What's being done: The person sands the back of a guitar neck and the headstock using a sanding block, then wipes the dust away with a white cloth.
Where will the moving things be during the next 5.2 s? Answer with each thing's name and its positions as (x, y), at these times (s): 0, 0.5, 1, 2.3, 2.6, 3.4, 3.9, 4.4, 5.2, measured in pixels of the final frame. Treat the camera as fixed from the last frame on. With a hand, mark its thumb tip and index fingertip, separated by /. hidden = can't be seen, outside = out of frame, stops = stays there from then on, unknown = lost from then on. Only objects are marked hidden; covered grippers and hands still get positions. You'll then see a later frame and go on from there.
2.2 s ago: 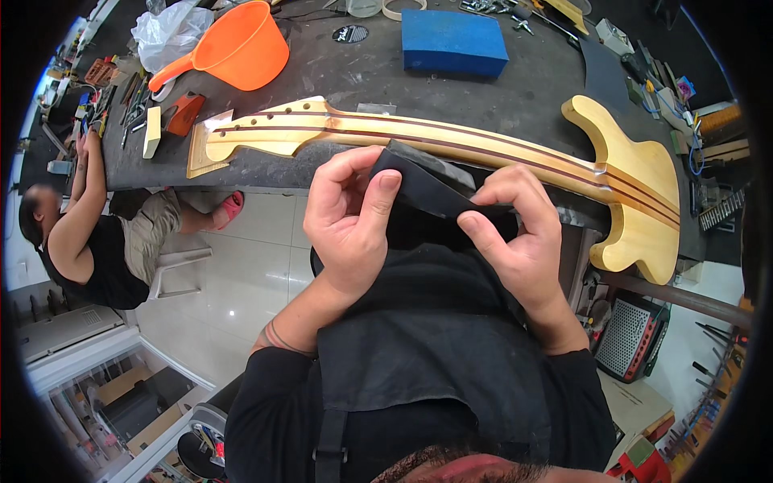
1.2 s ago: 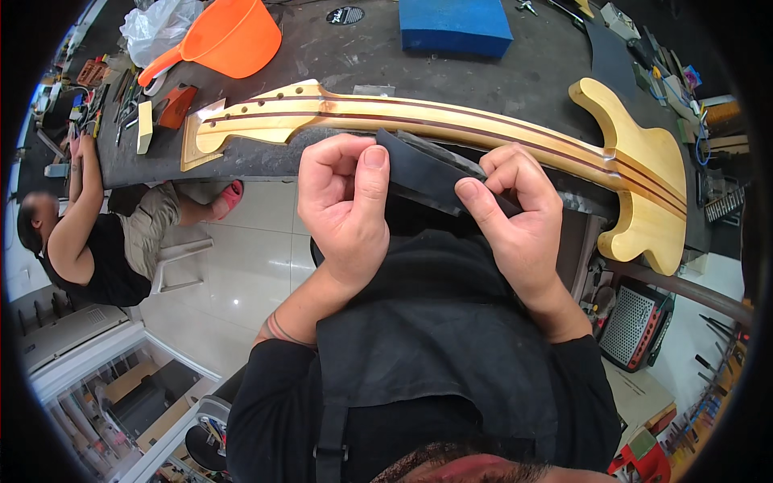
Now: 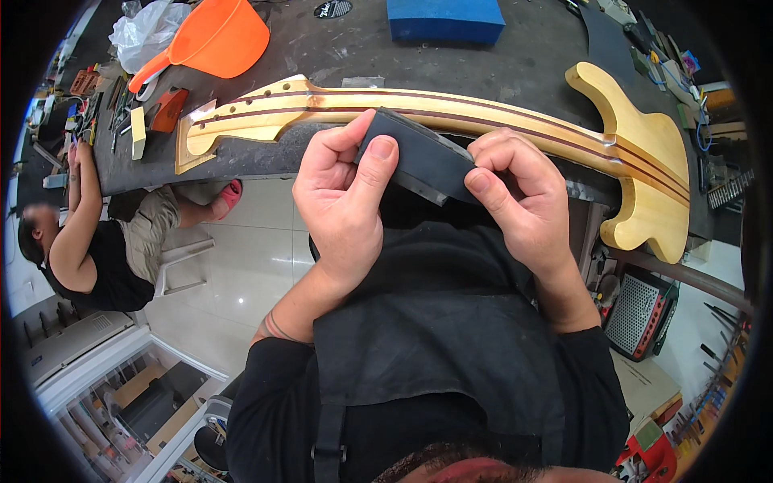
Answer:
black sanding block wrapped in sandpaper: (418, 157) (440, 176) (445, 192) (372, 94) (363, 90) (356, 94) (345, 79) (356, 88) (364, 113)
left hand: (379, 140)/(369, 114) (389, 143)/(402, 115) (450, 263)/(436, 128) (256, 169)/(235, 166) (269, 149)/(206, 112) (269, 149)/(220, 112) unknown
right hand: (463, 179)/(476, 178) (469, 222)/(474, 138) (448, 264)/(464, 164) (387, 145)/(360, 90) (372, 137)/(351, 84) (367, 138)/(348, 85) (352, 120)/(340, 71) (363, 133)/(347, 79) (374, 154)/(348, 100)

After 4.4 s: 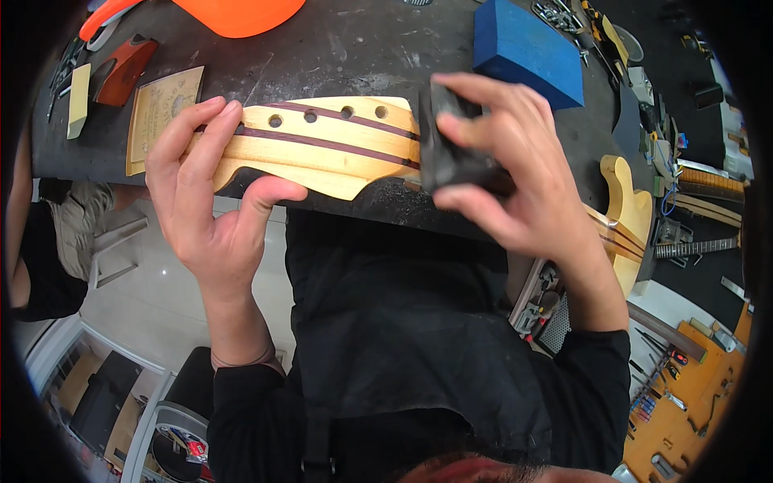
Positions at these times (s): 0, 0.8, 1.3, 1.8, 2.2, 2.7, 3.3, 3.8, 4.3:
black sanding block wrapped in sandpaper: (457, 140) (455, 174) (448, 139) (449, 128) (449, 144) (449, 119) (449, 119) (455, 139) (447, 175)
right hand: (444, 196)/(452, 125) (442, 218)/(452, 159) (433, 202)/(445, 139) (430, 196)/(445, 130) (438, 198)/(446, 127) (442, 187)/(448, 116) (441, 178)/(448, 111) (448, 202)/(450, 136) (434, 211)/(447, 153)

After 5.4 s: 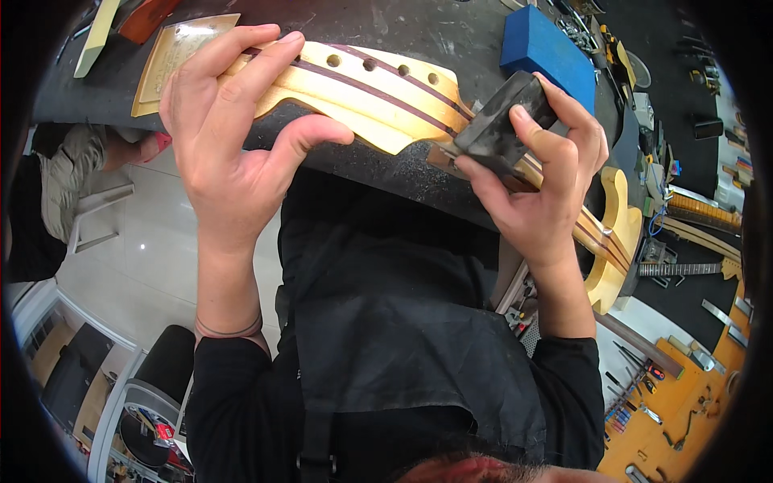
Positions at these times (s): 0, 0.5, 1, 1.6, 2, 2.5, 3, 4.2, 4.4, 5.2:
black sanding block wrapped in sandpaper: (504, 122) (521, 214) (517, 251) (513, 232) (484, 131) (484, 129) (481, 129) (484, 121) (484, 127) (473, 153)
left hand: (337, 129)/(294, 40) (420, 273)/(410, 183) (490, 262)/(501, 216) (488, 244)/(497, 199) (343, 109)/(318, 20) (347, 140)/(316, 41) (344, 140)/(310, 41) unknown
right hand: (467, 164)/(510, 117) (454, 261)/(549, 211) (465, 270)/(537, 261) (470, 256)/(528, 238) (447, 180)/(487, 133) (445, 184)/(483, 132) (442, 176)/(490, 121) (450, 167)/(495, 112) (450, 173)/(492, 118) (446, 191)/(480, 149)

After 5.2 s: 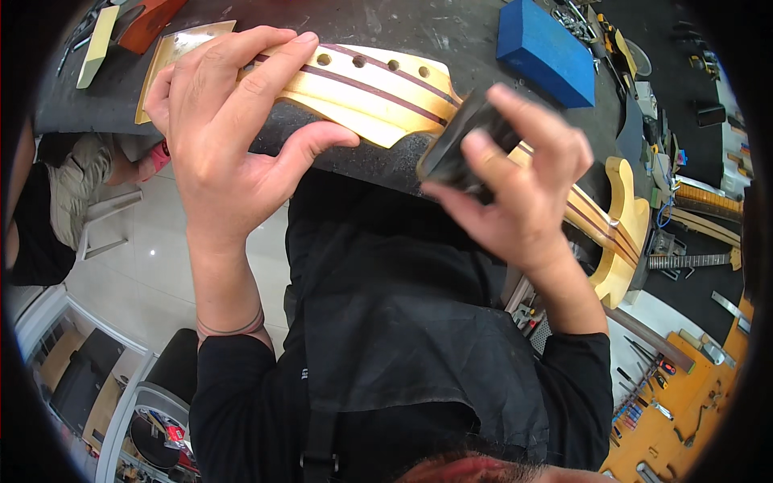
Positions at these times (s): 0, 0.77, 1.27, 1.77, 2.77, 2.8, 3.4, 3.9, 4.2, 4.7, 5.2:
black sanding block wrapped in sandpaper: (470, 145) (474, 127) (472, 127) (487, 113) (466, 138) (452, 151) (473, 119) (475, 124) (447, 140) (502, 113) (484, 117)
right hand: (446, 184)/(475, 140) (439, 172)/(475, 128) (439, 171)/(474, 127) (444, 169)/(479, 117) (431, 187)/(461, 135) (424, 196)/(451, 145) (441, 167)/(474, 119) (442, 156)/(476, 131) (419, 171)/(445, 154) (471, 145)/(517, 100) (462, 162)/(493, 105)

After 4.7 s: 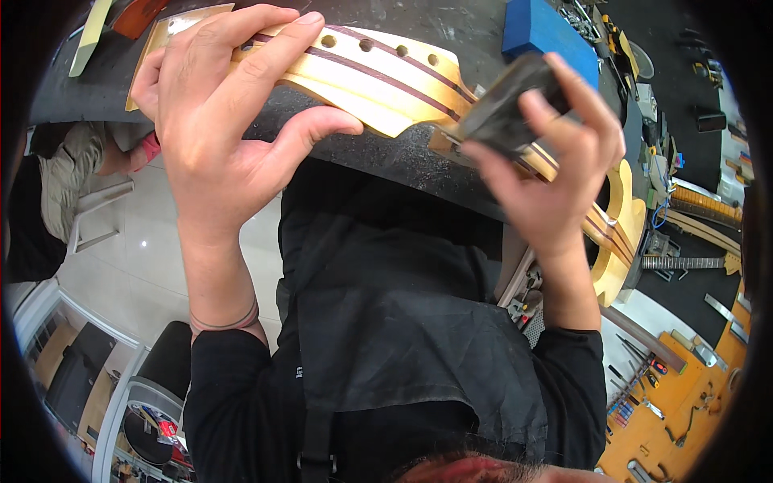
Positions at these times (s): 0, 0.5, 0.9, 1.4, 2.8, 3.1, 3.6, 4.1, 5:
black sanding block wrapped in sandpaper: (511, 107) (492, 110) (463, 138) (489, 98) (490, 100) (491, 96) (489, 98) (476, 73) (486, 92)
left hand: (347, 120)/(317, 21) (338, 122)/(305, 25) (342, 121)/(308, 25) (347, 126)/(311, 27) (345, 130)/(304, 28) stops
right hand: (477, 139)/(528, 95) (467, 156)/(503, 98) (440, 180)/(475, 117) (463, 148)/(494, 84) (471, 140)/(491, 80) (469, 138)/(494, 79) (472, 134)/(492, 81) (472, 113)/(482, 64) (466, 143)/(496, 85)

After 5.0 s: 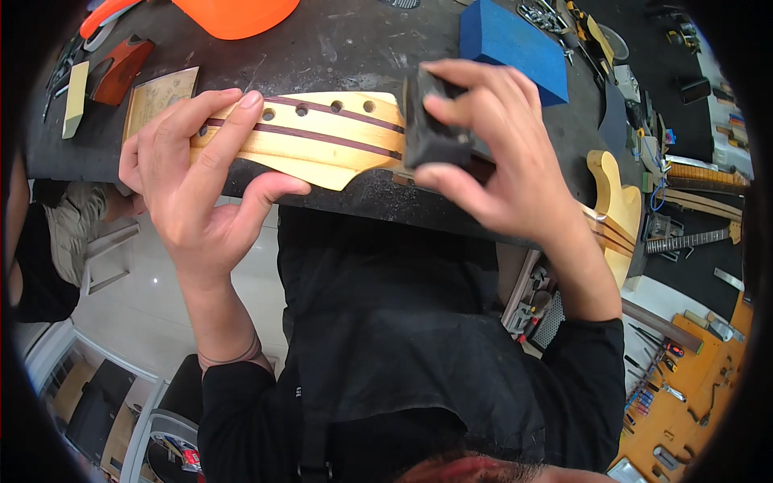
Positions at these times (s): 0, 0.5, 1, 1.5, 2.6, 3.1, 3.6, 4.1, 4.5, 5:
black sanding block wrapped in sandpaper: (435, 121) (433, 126) (448, 166) (437, 151) (432, 142) (432, 120) (436, 126) (436, 166) (433, 120) (441, 125)
right hand: (424, 174)/(443, 113) (419, 183)/(436, 115) (430, 212)/(448, 151) (421, 203)/(440, 143) (416, 196)/(439, 131) (415, 176)/(438, 107) (419, 179)/(441, 122) (419, 215)/(440, 161) (415, 174)/(441, 118) (421, 179)/(443, 118)

